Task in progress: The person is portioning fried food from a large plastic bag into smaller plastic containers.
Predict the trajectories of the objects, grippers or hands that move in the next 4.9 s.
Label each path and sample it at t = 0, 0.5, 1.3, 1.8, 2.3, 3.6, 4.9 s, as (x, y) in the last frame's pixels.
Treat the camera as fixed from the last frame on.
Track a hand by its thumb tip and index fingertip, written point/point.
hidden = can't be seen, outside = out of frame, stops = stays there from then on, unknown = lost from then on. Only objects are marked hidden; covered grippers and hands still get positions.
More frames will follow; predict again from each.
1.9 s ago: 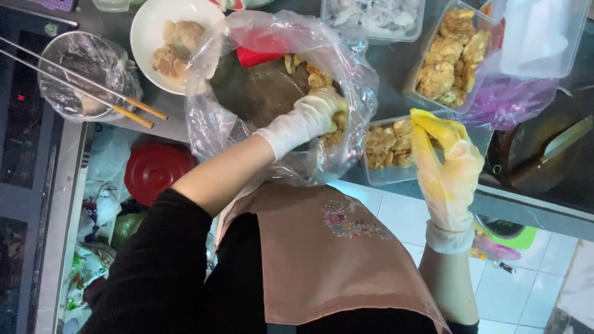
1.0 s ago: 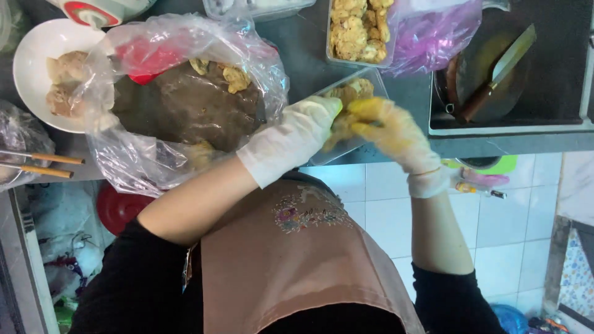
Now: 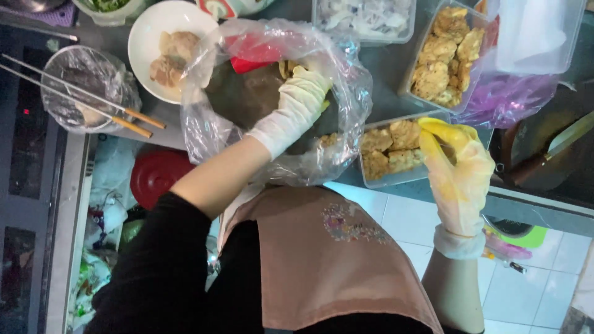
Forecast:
golden fried food piece: (324, 100) (278, 102) (306, 90) (418, 131) (423, 131) (421, 124) hidden
left hand: (299, 69)/(294, 78) (280, 110)/(279, 91) (332, 100)/(328, 68) (416, 126)/(401, 120) (387, 140)/(406, 124) (444, 153)/(439, 123) (402, 109)/(384, 114)
right hand: (424, 137)/(425, 122) (377, 144)/(385, 133) (445, 151)/(460, 137) (436, 152)/(446, 142) (433, 154)/(436, 140) (480, 138)/(491, 125) (430, 135)/(441, 116)

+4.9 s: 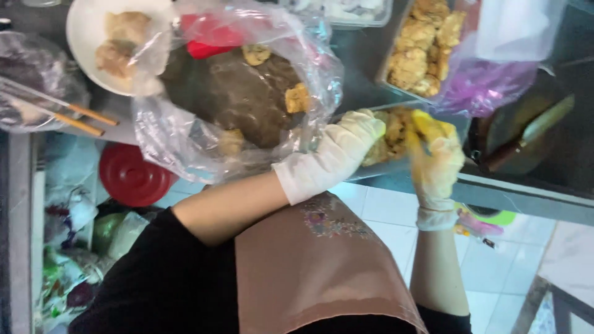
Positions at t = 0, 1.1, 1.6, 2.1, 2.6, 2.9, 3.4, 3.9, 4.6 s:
small fried food piece: (256, 54) hidden hidden (393, 160) (377, 163) hidden hidden hidden hidden
golden fried food piece: (297, 97) hidden (308, 111) (400, 149) stops
golden fried food piece: (230, 142) (230, 142) (230, 142) (230, 142) (230, 142) (230, 142) (230, 142) (241, 157) (224, 93)
golden fried food piece: (299, 138) (299, 138) (299, 138) (299, 138) (299, 138) (299, 138) (299, 138) (256, 158) (254, 159)
left hand: (375, 112)/(357, 116) (229, 45)/(245, 41) (249, 75)/(227, 68) (400, 154)/(417, 134) (410, 155)/(420, 142) (422, 153)/(425, 143) (235, 99)/(235, 93) (236, 157)/(230, 125) (232, 110)/(219, 80)
right hand: (407, 133)/(418, 113) (284, 78)/(290, 84) (320, 134)/(313, 122) (421, 150)/(423, 143) (369, 167)/(371, 156) (343, 164)/(355, 154) (336, 151)/(326, 143) (264, 174)/(271, 140) (261, 161)/(271, 156)

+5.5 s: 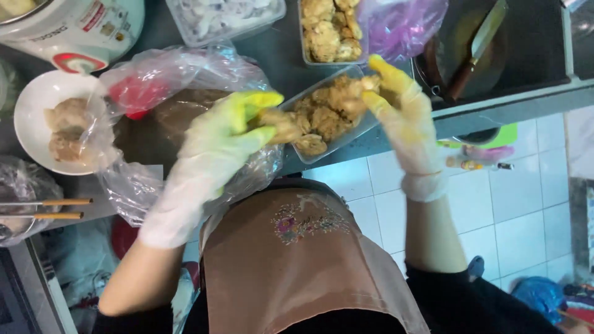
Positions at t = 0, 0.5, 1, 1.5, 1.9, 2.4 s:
golden fried food piece: (278, 125) (336, 104) (352, 108) hidden hidden hidden
golden fried food piece: (353, 95) (349, 123) stops
left hand: (277, 134)/(277, 100) (325, 105)/(328, 91) (342, 110)/(331, 95) (319, 134)/(321, 115) (306, 122)/(316, 102) (303, 132)/(320, 115)
right hand: (358, 95)/(361, 67) (353, 128)/(362, 118) (347, 130)/(359, 120) (344, 124)/(365, 114) (354, 129)/(365, 121) (350, 119)/(362, 107)

